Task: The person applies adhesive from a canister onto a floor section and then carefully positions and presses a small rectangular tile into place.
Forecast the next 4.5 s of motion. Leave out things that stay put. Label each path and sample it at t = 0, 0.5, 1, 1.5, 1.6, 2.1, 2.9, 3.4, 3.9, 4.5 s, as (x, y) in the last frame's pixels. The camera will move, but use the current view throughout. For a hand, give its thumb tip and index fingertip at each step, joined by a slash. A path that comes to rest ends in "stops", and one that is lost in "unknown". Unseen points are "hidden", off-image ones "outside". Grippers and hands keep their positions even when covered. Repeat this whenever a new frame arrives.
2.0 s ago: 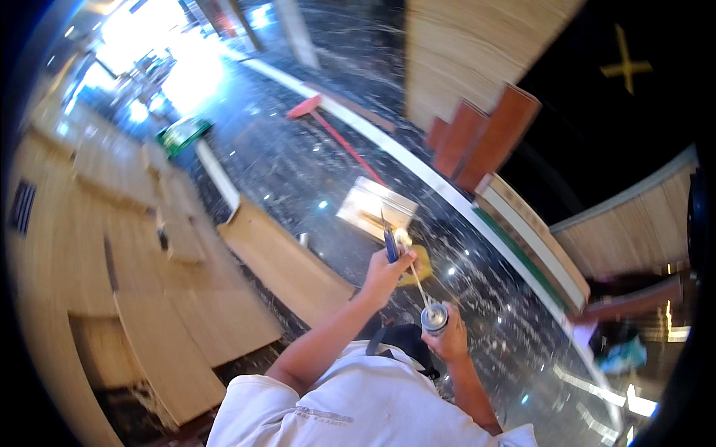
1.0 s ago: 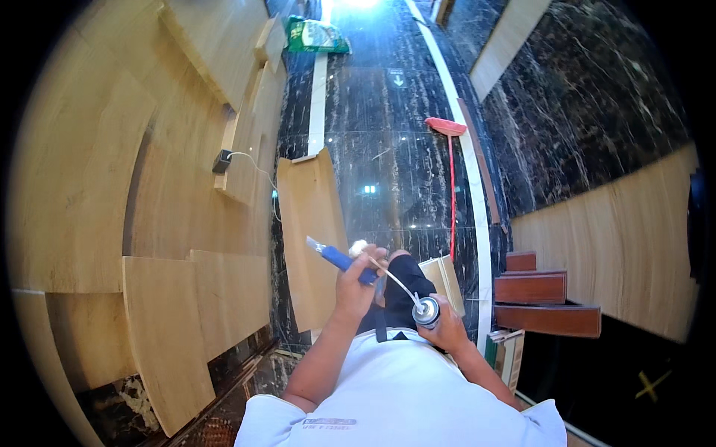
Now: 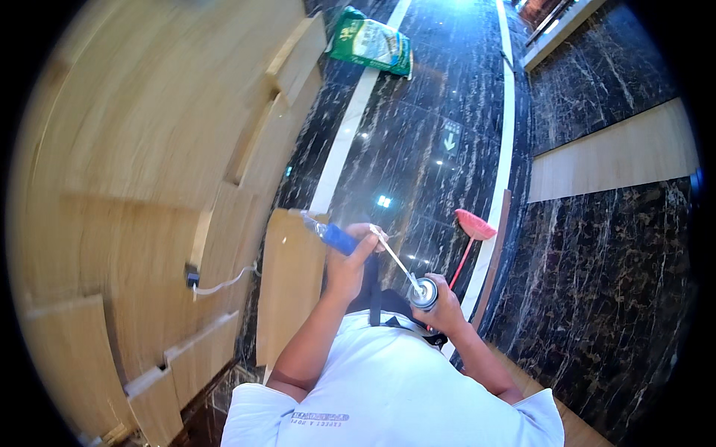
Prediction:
foam adhesive canister: (423, 294) (472, 154) (489, 40) outside outside outside outside (518, 2) (504, 0) outside
blue utility knife: (333, 236) (435, 67) outside outside outside outside outside outside hidden hidden
copper door with porthole: hidden outside outside outside outside outside outside outside outside (588, 2)
left hand: (374, 236)/(375, 231) (456, 72)/(455, 78) (398, 2)/(396, 3) outside outside outside outside outside outside unknown
right hand: (414, 305)/(428, 276) (463, 161)/(478, 144) (486, 45)/(493, 36) outside outside outside outside outside/(520, 4) (509, 2)/(509, 8) (512, 6)/(509, 8)

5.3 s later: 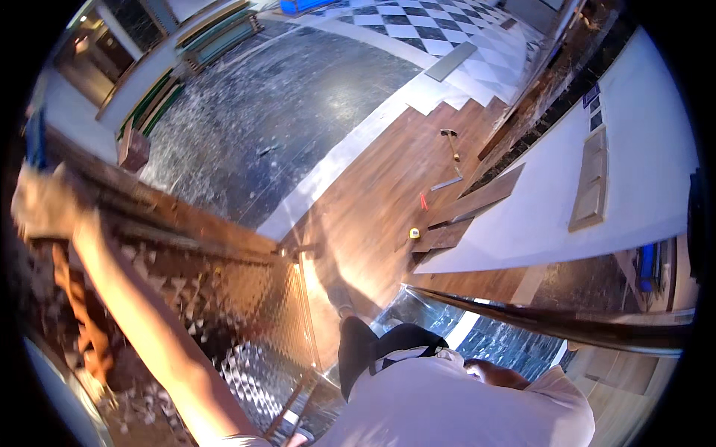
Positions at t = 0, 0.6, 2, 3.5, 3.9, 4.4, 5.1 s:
foam adhesive canister: hidden hidden hidden (514, 47) (513, 32) (504, 21) (511, 28)
blue utility knife: (36, 140) (308, 182) (417, 39) (468, 9) (472, 4) (504, 8) (506, 28)
left hand: (42, 160)/(31, 175) (305, 193)/(296, 194) (416, 43)/(413, 44) (471, 11)/(466, 11) (473, 6)/(469, 4) (503, 7)/(501, 7) (503, 26)/(505, 27)
right hand: (458, 366)/(460, 364) (390, 311)/(399, 311) (472, 109)/(478, 119) (511, 44)/(518, 51) (514, 32)/(520, 38) (507, 25)/(511, 31) (512, 31)/(516, 37)

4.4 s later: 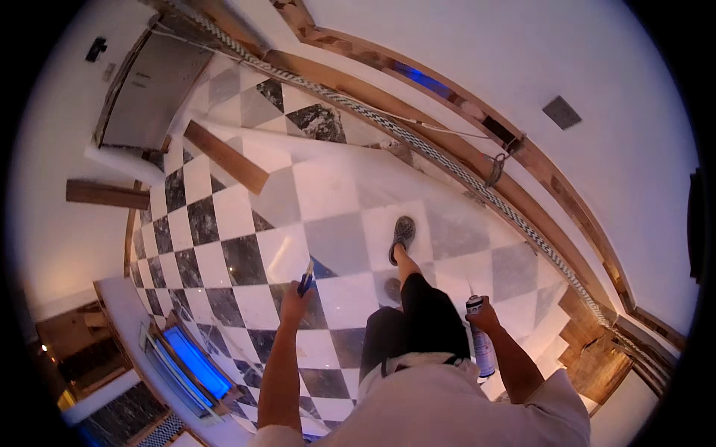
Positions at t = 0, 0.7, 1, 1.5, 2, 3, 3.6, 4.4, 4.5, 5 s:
foam adhesive canister: (482, 341) (431, 277) (417, 256) (411, 241) (409, 231) (400, 233) stops
blue utility knife: (305, 282) (308, 210) (312, 207) (329, 215) stops
white foam underlay sheet: (414, 223) (414, 223) (414, 223) (414, 223) (367, 198) (367, 209) stops
left hand: (313, 290)/(302, 289) (303, 222)/(300, 212) (310, 217)/(307, 209) (369, 168)/(375, 155) (355, 216)/(355, 217) (369, 188)/(374, 180) (386, 170)/(387, 156) (390, 150)/(387, 141) (389, 149)/(386, 140) (390, 140)/(385, 136)
right hand: (467, 317)/(480, 298) (426, 262)/(444, 250) (410, 254)/(428, 248) (408, 237)/(429, 228) (406, 231)/(425, 217) (393, 236)/(404, 218) (394, 235)/(407, 219) stops

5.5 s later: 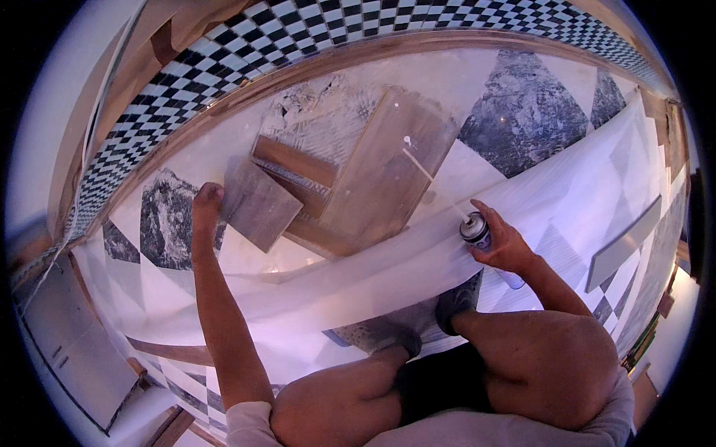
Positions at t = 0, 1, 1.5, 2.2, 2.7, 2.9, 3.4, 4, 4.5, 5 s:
foam adhesive canister: (486, 242) (494, 243) (489, 244) (467, 238) (468, 243) (473, 246) (478, 249) stops
small square grey wood-look tile: (260, 203) (256, 213) (256, 213) (256, 213) (249, 210) (225, 218) (211, 232) stops
long grey wood-look tile with cut corner: (387, 165) (397, 168) (264, 220) (240, 300) (255, 318) stops
bunch of narrow brown wood strips: (302, 188) (302, 188) (302, 188) (302, 188) (302, 188) (302, 188) (290, 196) (298, 193) (296, 199) (287, 208)
left hand: (222, 190)/(223, 189) (356, 187)/(329, 181) (220, 240)/(222, 247) (229, 322)/(229, 331) (292, 218)/(282, 192) (264, 220)/(251, 200) (293, 204)/(291, 162) (295, 182)/(308, 149) (293, 195)/(307, 159) (289, 202)/(298, 187)
right hand: (474, 251)/(478, 199) (482, 249)/(494, 201) (476, 249)/(481, 196) (462, 246)/(448, 194) (464, 253)/(451, 202) (467, 255)/(457, 206) (470, 256)/(461, 207) stops

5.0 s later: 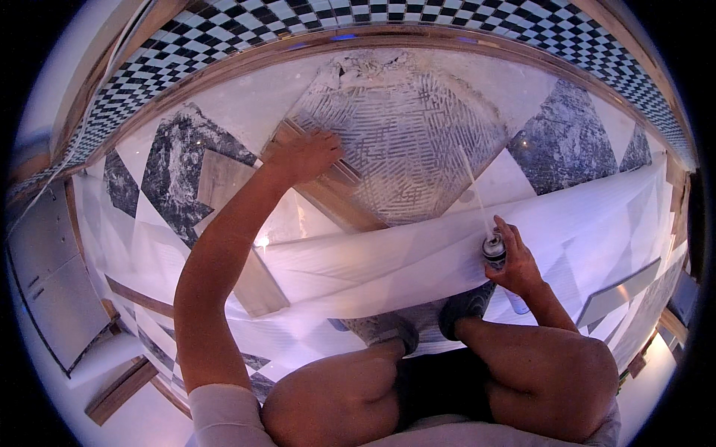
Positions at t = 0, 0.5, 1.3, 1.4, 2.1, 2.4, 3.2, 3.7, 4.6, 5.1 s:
foam adhesive canister: (501, 261) (502, 261) (502, 261) (504, 260) (508, 241) (508, 236) (383, 192) (386, 195) (491, 299) (588, 269)
bunch of narrow brown wood strips: (324, 170) (323, 175) (321, 187) (322, 187) (311, 204) (287, 242) (289, 282) (305, 273) (329, 289) (334, 288)
left hand: (321, 167)/(334, 153) (325, 160)/(336, 150) (326, 199)/(327, 196) (330, 203)/(334, 198) (327, 222)/(329, 217) (320, 248)/(324, 243) (318, 276)/(323, 270) (333, 272)/(337, 258) (343, 290)/(352, 281) (339, 290)/(348, 282)
right hand: (490, 265)/(498, 216) (491, 265)/(501, 216) (491, 264)/(502, 215) (493, 265)/(503, 215) (504, 256)/(482, 230) (505, 244)/(472, 216) (255, 181)/(261, 155) (254, 181)/(261, 156) (398, 268)/(385, 228) (517, 204)/(504, 172)

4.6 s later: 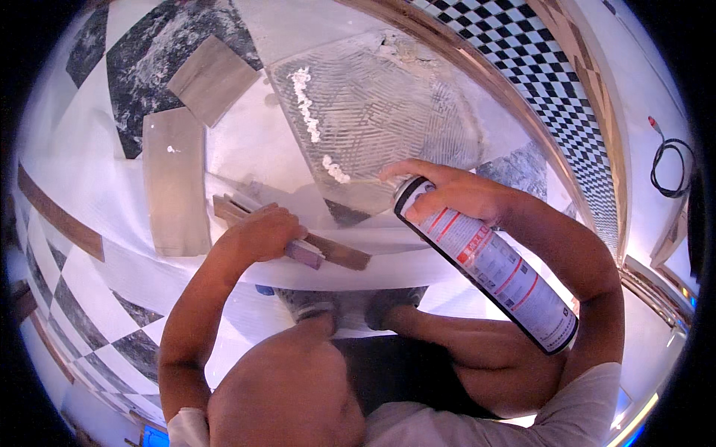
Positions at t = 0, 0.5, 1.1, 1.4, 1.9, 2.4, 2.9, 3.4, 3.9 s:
foam adhesive canister: (488, 263) (543, 266) (555, 209) (545, 163) (491, 130) (550, 167) (485, 138) (491, 174) (529, 191)
left hand: (282, 246)/(296, 239) (279, 245)/(292, 238) (284, 242)/(291, 238) (287, 241)/(295, 234) (288, 241)/(299, 232) (295, 236)/(300, 230) (290, 239)/(298, 229) stops
right hand: (410, 216)/(387, 181) (503, 201)/(486, 180) (521, 131)/(505, 115) (490, 69)/(471, 57) (403, 33)/(383, 25) (499, 78)/(481, 65) (394, 46)/(375, 37) (391, 91)/(371, 74) (472, 101)/(447, 80)

